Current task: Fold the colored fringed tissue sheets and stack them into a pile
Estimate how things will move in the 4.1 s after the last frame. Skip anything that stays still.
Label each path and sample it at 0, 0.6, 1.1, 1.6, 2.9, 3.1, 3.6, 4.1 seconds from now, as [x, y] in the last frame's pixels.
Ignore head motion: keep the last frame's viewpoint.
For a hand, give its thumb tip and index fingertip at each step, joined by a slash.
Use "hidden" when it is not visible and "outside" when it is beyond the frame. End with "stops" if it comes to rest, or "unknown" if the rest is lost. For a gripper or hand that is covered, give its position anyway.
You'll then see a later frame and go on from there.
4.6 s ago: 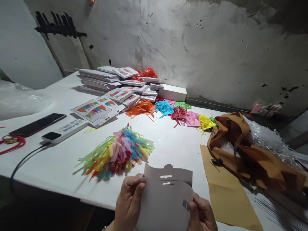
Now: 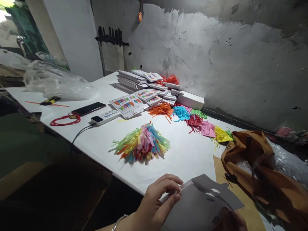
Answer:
white printed cardboard package: [198, 209] [191, 208] [182, 204] [188, 190] [186, 192] [184, 191] [188, 190] [186, 189]
left hand: [179, 195]/[181, 197] [180, 189]/[175, 189] [171, 172]/[174, 176] [174, 159]/[175, 162] [185, 161]/[192, 162] [185, 157]/[191, 159] [188, 158]/[192, 157] [189, 159]/[191, 155]

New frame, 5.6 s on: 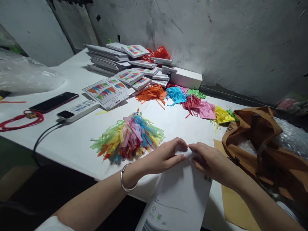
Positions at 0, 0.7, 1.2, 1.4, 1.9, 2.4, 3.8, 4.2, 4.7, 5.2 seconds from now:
white printed cardboard package: [179, 196] [179, 196] [180, 195] [176, 195] [171, 211] [157, 190] [201, 204] [202, 206] [195, 201] [183, 209]
left hand: [186, 156]/[187, 151] [186, 155]/[187, 146] [181, 150]/[181, 148] [182, 150]/[180, 150] [168, 164]/[171, 163] [201, 161]/[185, 163] [237, 194]/[218, 187] [239, 195]/[219, 189] [236, 175]/[223, 172] [208, 157]/[203, 162]
right hand: [196, 160]/[186, 151] [191, 165]/[204, 165] [209, 171]/[212, 184] [211, 171]/[218, 186] [215, 190]/[201, 185] [258, 219]/[248, 206] [235, 193]/[233, 196] [238, 197]/[236, 202] [272, 222]/[274, 226] [215, 181]/[216, 185]

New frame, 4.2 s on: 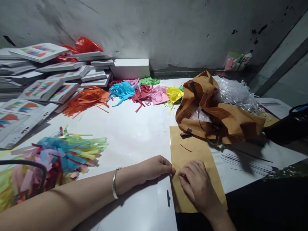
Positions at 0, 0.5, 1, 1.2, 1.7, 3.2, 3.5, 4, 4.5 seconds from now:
white printed cardboard package: [142, 209] [111, 219] outside outside outside [91, 145] [91, 145] [91, 145] [136, 131]
multicolored tissue tassel bundle: [51, 162] [51, 162] [51, 162] [51, 162] [51, 162] [51, 162] [54, 176] [130, 166] hidden
left hand: [182, 172]/[166, 175] [154, 162]/[150, 162] [100, 164]/[102, 170] [96, 166]/[100, 172] [91, 170]/[97, 176] outside outside/[22, 169] [2, 178]/[39, 164] [145, 144]/[149, 144]
right hand: [183, 173]/[181, 180] [193, 192]/[195, 194] [123, 185]/[129, 188] [116, 186]/[119, 191] [115, 177]/[129, 155] [90, 182]/[85, 160] outside/[32, 150] [120, 167]/[122, 151] unknown

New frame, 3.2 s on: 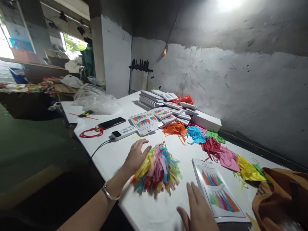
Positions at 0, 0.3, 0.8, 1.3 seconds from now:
white printed cardboard package: [217, 191] [217, 191] [217, 191] [222, 186]
multicolored tissue tassel bundle: [156, 169] [156, 172] [220, 225] hidden
left hand: [153, 147]/[151, 144] [156, 157]/[158, 158] [182, 170]/[183, 170] [225, 208]/[229, 212]
right hand: [179, 202]/[185, 181] [148, 160]/[160, 148] [240, 228]/[233, 207] unknown

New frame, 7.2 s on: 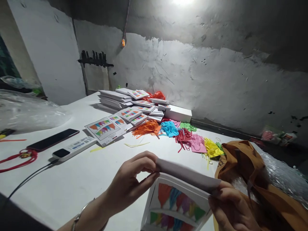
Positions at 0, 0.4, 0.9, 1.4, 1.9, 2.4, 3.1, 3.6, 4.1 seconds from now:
white printed cardboard package: [179, 202] [179, 210] [178, 212] [178, 209] [177, 206] [177, 207] [178, 206] [178, 208] [179, 215]
left hand: [156, 172]/[158, 173] [165, 182]/[168, 186] [170, 200]/[174, 197] [176, 190]/[185, 184] [178, 189]/[181, 182] [178, 185]/[178, 178] [178, 179]/[180, 176] [178, 180]/[180, 177] [184, 187]/[183, 179]
right hand: [214, 197]/[221, 196] [204, 193]/[203, 186] [209, 206]/[209, 211] [199, 188]/[201, 173] [203, 192]/[195, 184] [214, 198]/[200, 182] [208, 200]/[198, 177] [214, 191]/[204, 180] [195, 188]/[180, 176]

